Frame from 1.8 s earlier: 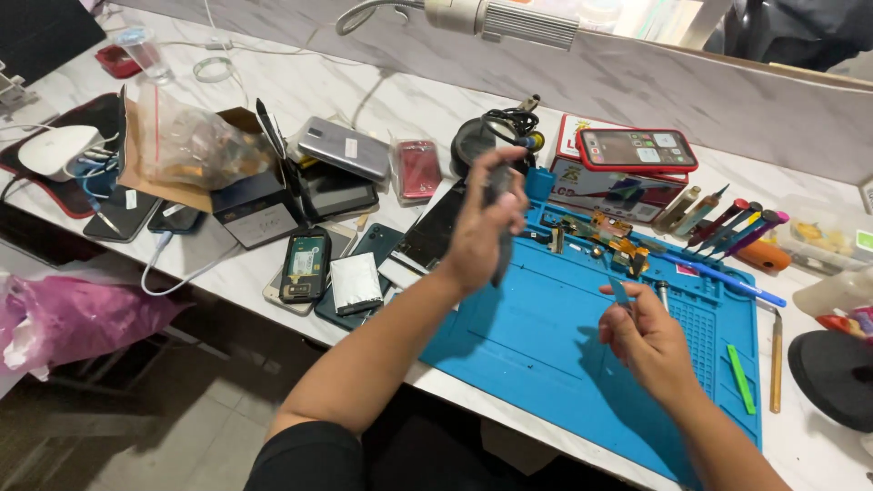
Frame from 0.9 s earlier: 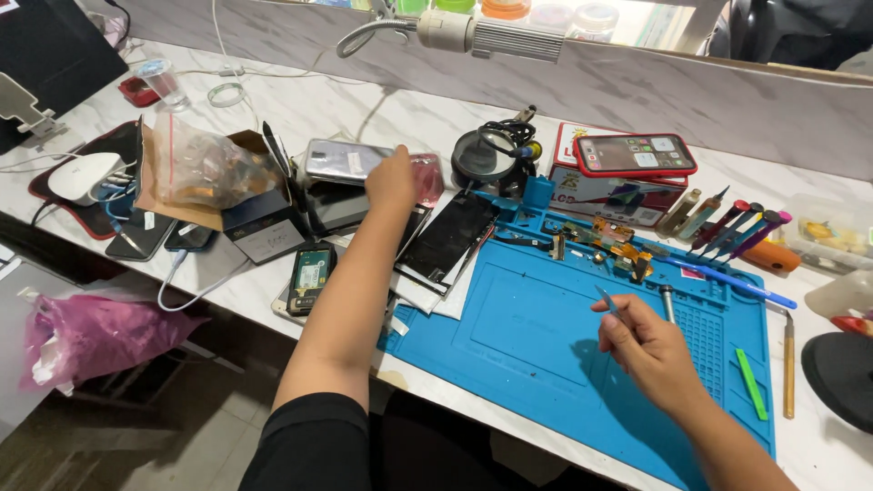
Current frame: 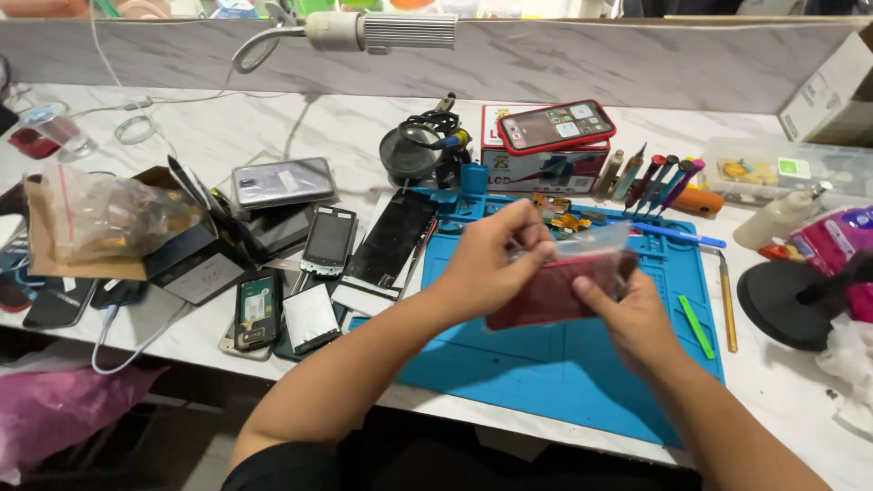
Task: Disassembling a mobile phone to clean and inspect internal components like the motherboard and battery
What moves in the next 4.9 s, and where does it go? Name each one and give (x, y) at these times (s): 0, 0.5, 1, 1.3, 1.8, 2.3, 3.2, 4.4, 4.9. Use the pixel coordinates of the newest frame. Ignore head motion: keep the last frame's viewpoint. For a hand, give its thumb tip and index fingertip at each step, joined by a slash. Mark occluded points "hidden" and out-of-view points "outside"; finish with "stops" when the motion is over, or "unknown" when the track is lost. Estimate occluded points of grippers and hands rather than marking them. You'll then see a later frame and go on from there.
flat metal pry tool: (626, 267) (665, 238) (737, 215) (754, 219) (743, 216) hidden hidden (778, 274) (695, 271)
clear plastic bag: (562, 277) (604, 270) (618, 233) (628, 226) (622, 238) (545, 296) (596, 325) (612, 336) (590, 291)
red phone casing: (552, 291) (607, 275) (641, 234) (651, 228) (644, 236) (556, 297) (573, 316) (617, 333) (587, 298)
left hand: (558, 246)/(536, 245) (570, 265)/(576, 262) (532, 213)/(521, 227) (527, 210)/(540, 223) (528, 226)/(547, 214) (553, 255)/(559, 263) (586, 306)/(582, 287) (597, 374)/(576, 375) (556, 279)/(569, 294)
right hand: (570, 281)/(573, 265) (640, 237)/(615, 243) (692, 202)/(700, 209) (726, 199)/(720, 211) (711, 200)/(711, 210) (593, 255)/(612, 235) (572, 397)/(631, 304) (735, 239)/(737, 255) (659, 249)/(671, 253)

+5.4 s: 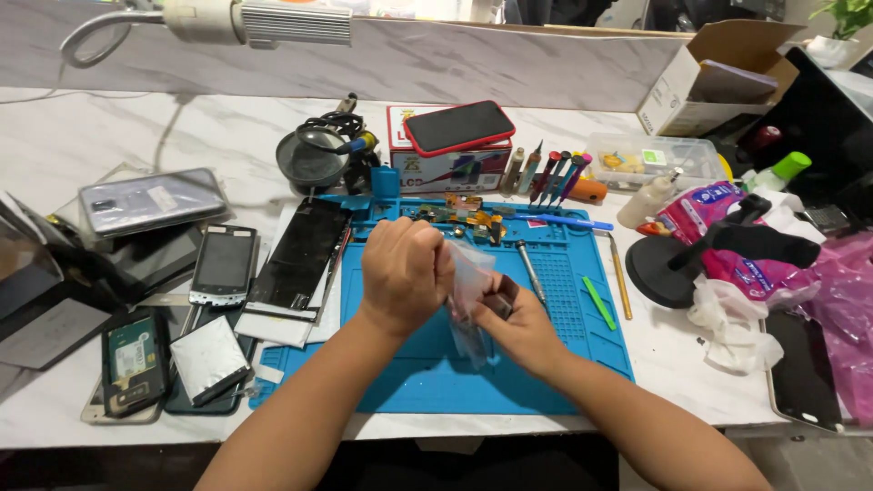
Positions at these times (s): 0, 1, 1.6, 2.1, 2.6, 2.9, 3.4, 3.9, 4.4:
flat metal pry tool: (499, 304) hidden (596, 228) (574, 231) (597, 220) (654, 203) (615, 222) (581, 239) hidden
clear plastic bag: (469, 300) (499, 228) (490, 240) (484, 237) (499, 248) (531, 231) (527, 269) (553, 263) (554, 244)
red phone casing: (467, 293) (522, 230) (506, 241) (496, 237) (508, 244) (473, 221) (452, 261) (462, 295) (470, 287)
phone motherboard with battery: hidden hidden (494, 242) (487, 241) (494, 253) (462, 221) (449, 243) (455, 285) (464, 288)
left hand: (444, 245)/(436, 249) (462, 251)/(456, 243) (458, 242)/(451, 236) (453, 240)/(443, 237) (457, 257)/(451, 251) (424, 216)/(425, 210) (424, 236)/(423, 229) (431, 293)/(431, 264) (457, 317)/(454, 269)
right hand: (468, 304)/(468, 302) (545, 241)/(545, 234) (543, 230)/(554, 221) (547, 218)/(551, 232) (564, 208)/(558, 226) (627, 189)/(625, 203) (543, 239)/(545, 214) (586, 251)/(588, 239) (533, 240)/(526, 244)

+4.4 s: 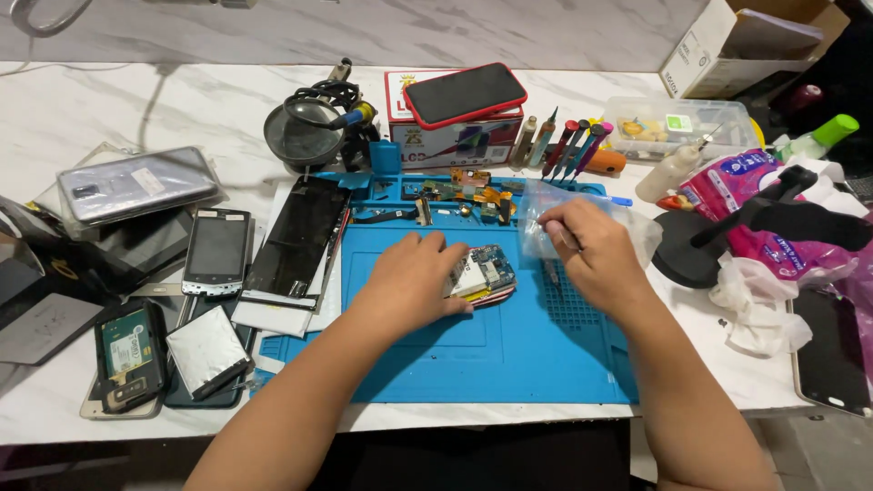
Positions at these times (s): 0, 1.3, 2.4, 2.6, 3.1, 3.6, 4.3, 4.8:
flat metal pry tool: hidden hidden hidden hidden (551, 245) (535, 275) (564, 254) hidden
clear plastic bag: (573, 225) (598, 227) stops
phone motherboard with battery: (473, 273) (482, 234) (489, 250) (487, 253) (474, 223) (484, 230) (469, 218) (427, 185)
small green circuit board: hidden hidden hidden hidden hidden (489, 304) (496, 278) (500, 259)
left hand: (466, 304)/(463, 252) (459, 258)/(477, 209) (486, 260)/(467, 250) (486, 259)/(467, 246) (477, 230)/(460, 221) (476, 237)/(464, 223) (463, 224)/(456, 202) (421, 195)/(414, 180)
right hand: (549, 221)/(540, 225) (523, 243)/(510, 226) (506, 262)/(516, 249) (509, 261)/(520, 251) (509, 272)/(513, 248) (499, 289)/(498, 287) (518, 252)/(526, 241) (517, 254)/(522, 259)

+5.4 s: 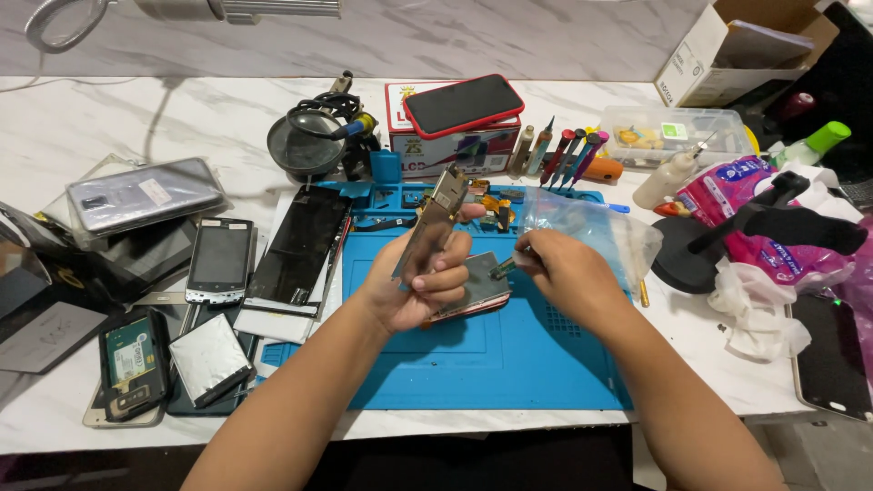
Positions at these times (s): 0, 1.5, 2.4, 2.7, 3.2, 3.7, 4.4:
flat metal pry tool: hidden (574, 269) (600, 320) (595, 333) (575, 338) (559, 335) (596, 258)
phone motherboard with battery: (431, 228) (485, 241) (476, 247) (481, 247) (482, 252) (466, 267) (494, 286)
left hand: (444, 216)/(429, 246) (474, 248)/(475, 207) (476, 252)/(479, 260) (482, 253)/(483, 256) (487, 258)/(486, 260) (493, 263)/(495, 266) (491, 266)/(488, 271)
right hand: (524, 261)/(521, 249) (549, 269)/(529, 255) (568, 327)/(555, 314) (561, 331)/(548, 318) (539, 330)/(532, 317) (534, 319)/(525, 320) (575, 266)/(570, 258)

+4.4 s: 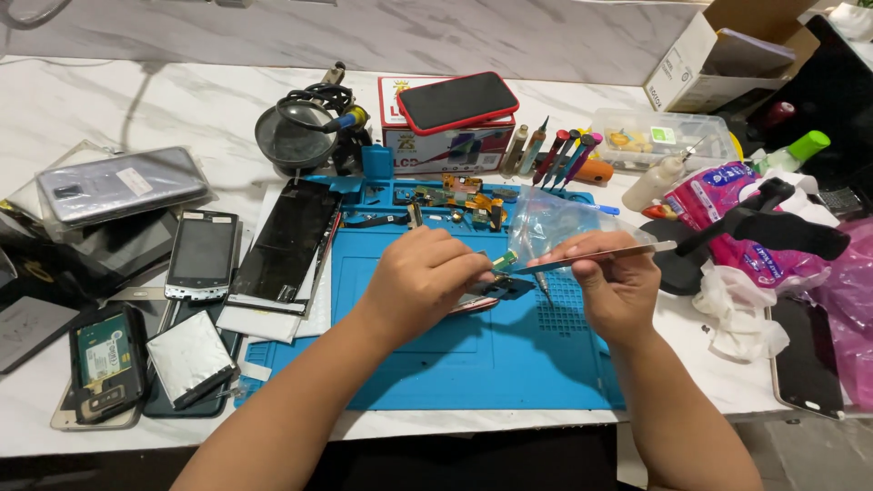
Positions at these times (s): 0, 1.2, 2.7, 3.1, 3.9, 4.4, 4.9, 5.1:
flat metal pry tool: (595, 258) (529, 230) hidden hidden (522, 320) stops
phone motherboard with battery: (494, 284) (477, 292) (497, 298) (496, 300) stops
gray metal precision screwdriver: (543, 285) hidden (551, 256) (552, 258) (532, 272) (536, 254) (544, 256) (537, 259)
left hand: (491, 264)/(488, 269) (473, 261)/(472, 266) (490, 281)/(505, 254) stops
right hand: (575, 265)/(569, 258) (511, 246)/(517, 225) (532, 267)/(595, 247) (538, 271)/(606, 248) (504, 279)/(554, 269) (523, 266)/(564, 242) (530, 265)/(576, 250) (516, 273)/(568, 250)

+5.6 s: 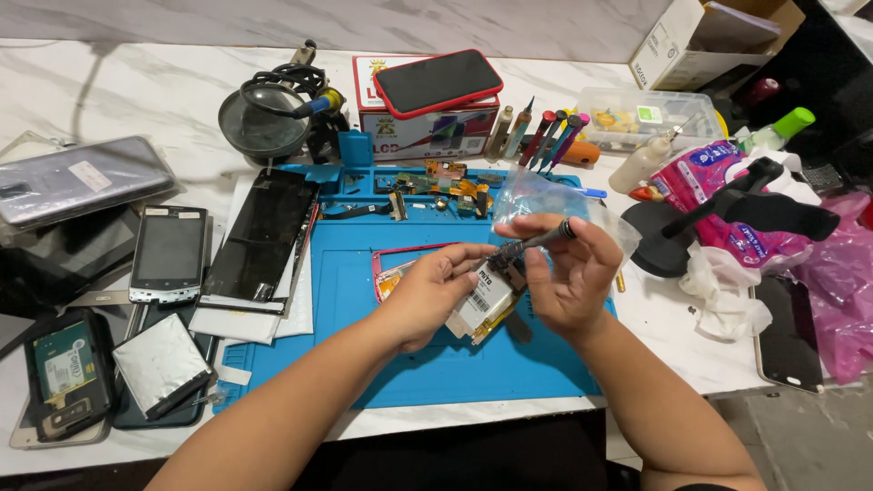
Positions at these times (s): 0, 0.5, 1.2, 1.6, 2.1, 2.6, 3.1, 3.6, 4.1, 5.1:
phone motherboard with battery: (487, 293) (485, 290) (487, 291) (484, 280) (468, 248) (472, 247) (472, 254) (468, 241) (473, 249) (475, 253)
gray metal precision screwdriver: (537, 240) (541, 229) (531, 237) (568, 235) (531, 216) (525, 220) (522, 213) (584, 236) (567, 248) (568, 253)
left hand: (477, 279)/(497, 248) (476, 277)/(493, 247) (488, 285)/(496, 240) (483, 280)/(490, 234) (460, 246)/(456, 214) (465, 249)/(460, 214) (464, 249)/(465, 218) (459, 244)/(450, 206) (465, 252)/(459, 214) (465, 251)/(461, 216)
right hand: (528, 254)/(573, 220) (521, 244)/(580, 202) (502, 261)/(581, 207) (537, 250)/(624, 213) (535, 229)/(512, 237) (512, 232)/(512, 237) (517, 237)/(517, 246) (550, 238)/(568, 212) (539, 255)/(624, 242) (535, 257)/(617, 250)

